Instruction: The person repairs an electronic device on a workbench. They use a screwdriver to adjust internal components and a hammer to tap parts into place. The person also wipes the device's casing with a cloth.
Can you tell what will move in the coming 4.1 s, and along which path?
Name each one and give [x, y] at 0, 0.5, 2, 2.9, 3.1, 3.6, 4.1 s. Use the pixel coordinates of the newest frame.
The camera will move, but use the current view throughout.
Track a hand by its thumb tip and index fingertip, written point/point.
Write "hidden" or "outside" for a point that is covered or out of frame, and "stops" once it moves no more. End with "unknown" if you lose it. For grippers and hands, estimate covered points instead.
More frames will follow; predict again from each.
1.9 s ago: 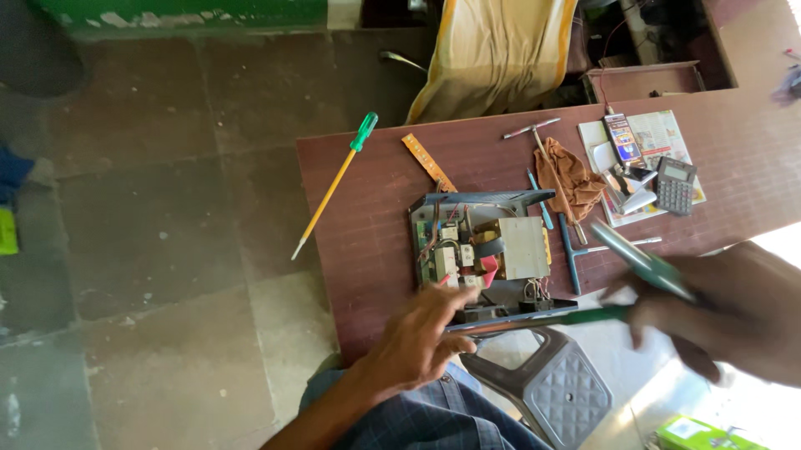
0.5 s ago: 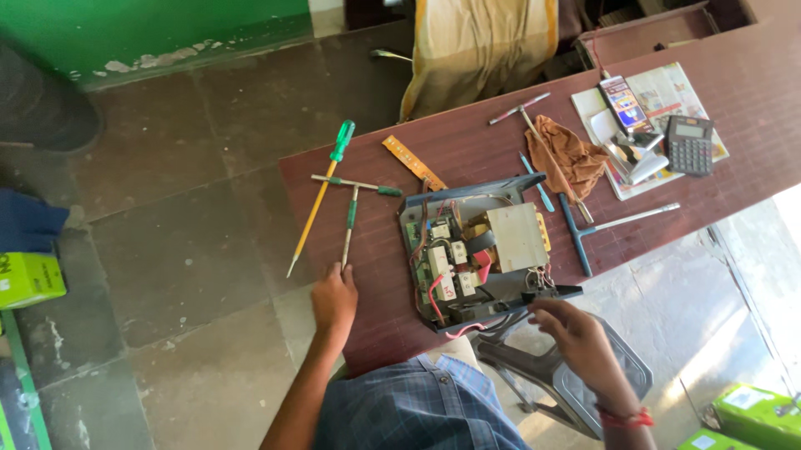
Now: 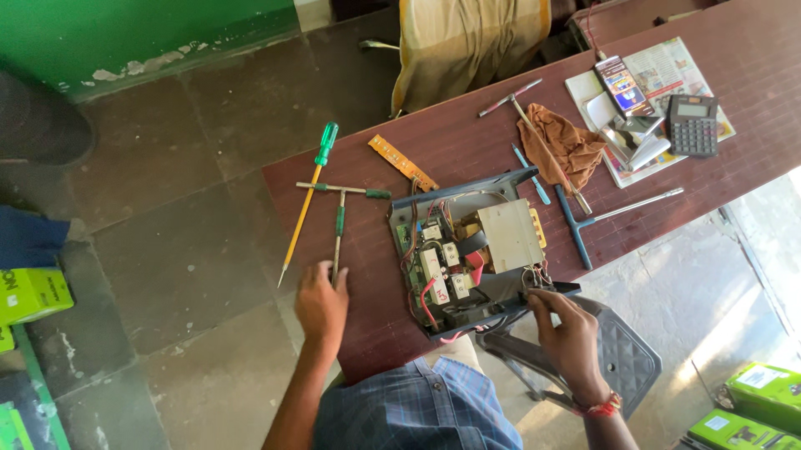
left hand: [347, 270]/[336, 268] [402, 264]/[400, 252] [420, 304]/[420, 299] [415, 323]/[417, 316] [418, 328]/[419, 316] [423, 283]/[422, 280] [404, 242]/[401, 240]
right hand: [533, 298]/[532, 288] [531, 301]/[528, 291] [513, 319]/[513, 308] [512, 320]/[510, 309] [513, 321]/[512, 310] [516, 321]/[517, 310] [528, 345]/[529, 335]

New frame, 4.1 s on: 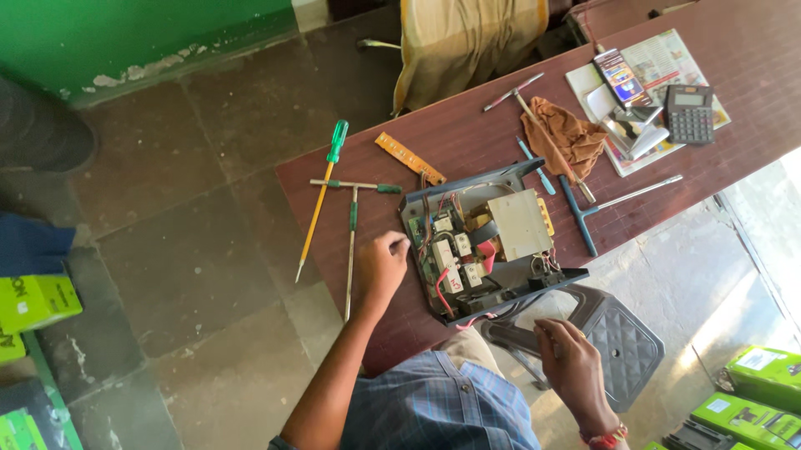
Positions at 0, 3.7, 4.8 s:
black plastic cover panel: hidden outside [571, 307]
left hand: [407, 240]/[404, 238] [673, 342]/[656, 334] [573, 332]/[561, 303]
right hand: [539, 331]/[539, 321] outside [643, 447]/[644, 418]

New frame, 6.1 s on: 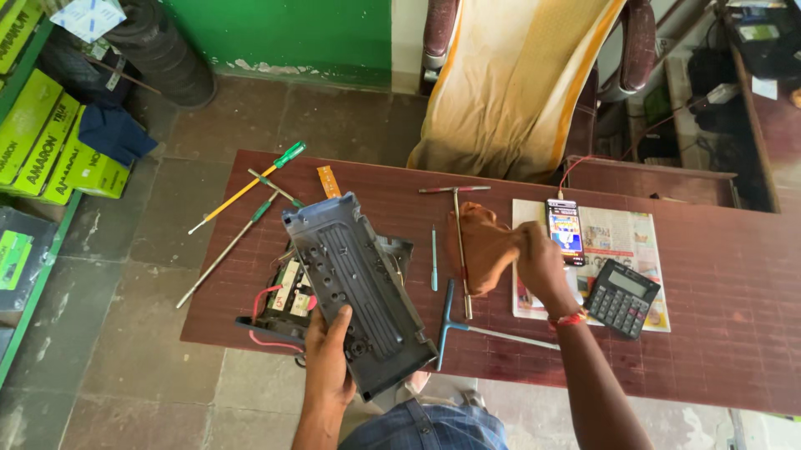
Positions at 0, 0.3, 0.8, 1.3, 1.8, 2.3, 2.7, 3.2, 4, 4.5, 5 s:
black plastic cover panel: [358, 294] [347, 295] [354, 284] [387, 272] [443, 257] [464, 252] [488, 251] [507, 253] [526, 306] [526, 316] [521, 321]
orange-brown cloth: [486, 247] [526, 252] [502, 242] [498, 261] [530, 268] [570, 286] [624, 261] stops
left hand: [346, 310]/[343, 288] [335, 311]/[332, 290] [344, 302]/[340, 279] [371, 289]/[369, 272] [435, 278]/[428, 265] [456, 273]/[445, 257] [472, 281]/[458, 260] [482, 288]/[472, 270] [502, 309]/[525, 299] [513, 327]/[531, 313] [512, 336]/[530, 321]
right hand: [522, 234]/[524, 231] [552, 206]/[555, 200] [546, 230]/[558, 233] [466, 332]/[465, 319] [490, 319]/[493, 289] [501, 321]/[500, 292] [502, 315]/[506, 285] [506, 309]/[505, 280] [533, 307]/[531, 296] [536, 317]/[537, 305] [537, 319]/[539, 305]

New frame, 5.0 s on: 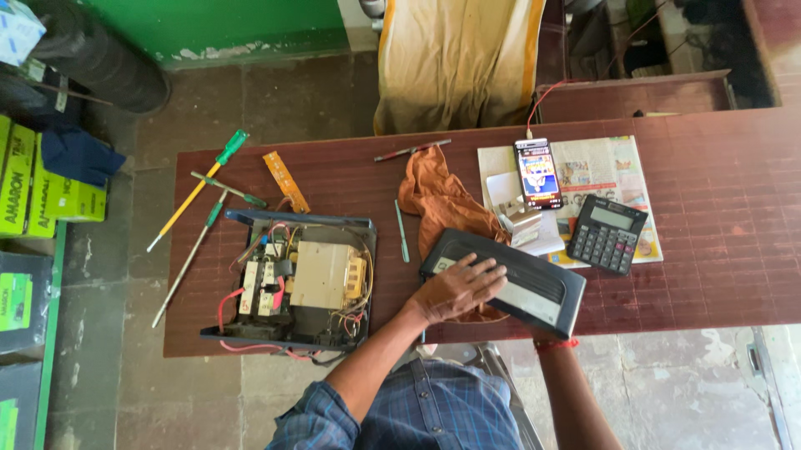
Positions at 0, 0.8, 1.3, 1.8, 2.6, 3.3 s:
black plastic cover panel: [503, 281] [524, 214] [442, 221] [412, 248] [311, 291] [280, 318]
left hand: [491, 299]/[506, 282] [476, 238]/[480, 213] [434, 244]/[431, 225] [374, 262]/[393, 250] [288, 337]/[294, 302] [221, 380]/[236, 348]
right hand: [519, 276]/[519, 262] [522, 236]/[520, 218] [490, 242]/[480, 228] [461, 278]/[451, 263] [368, 312]/[357, 293] [307, 363]/[308, 339]

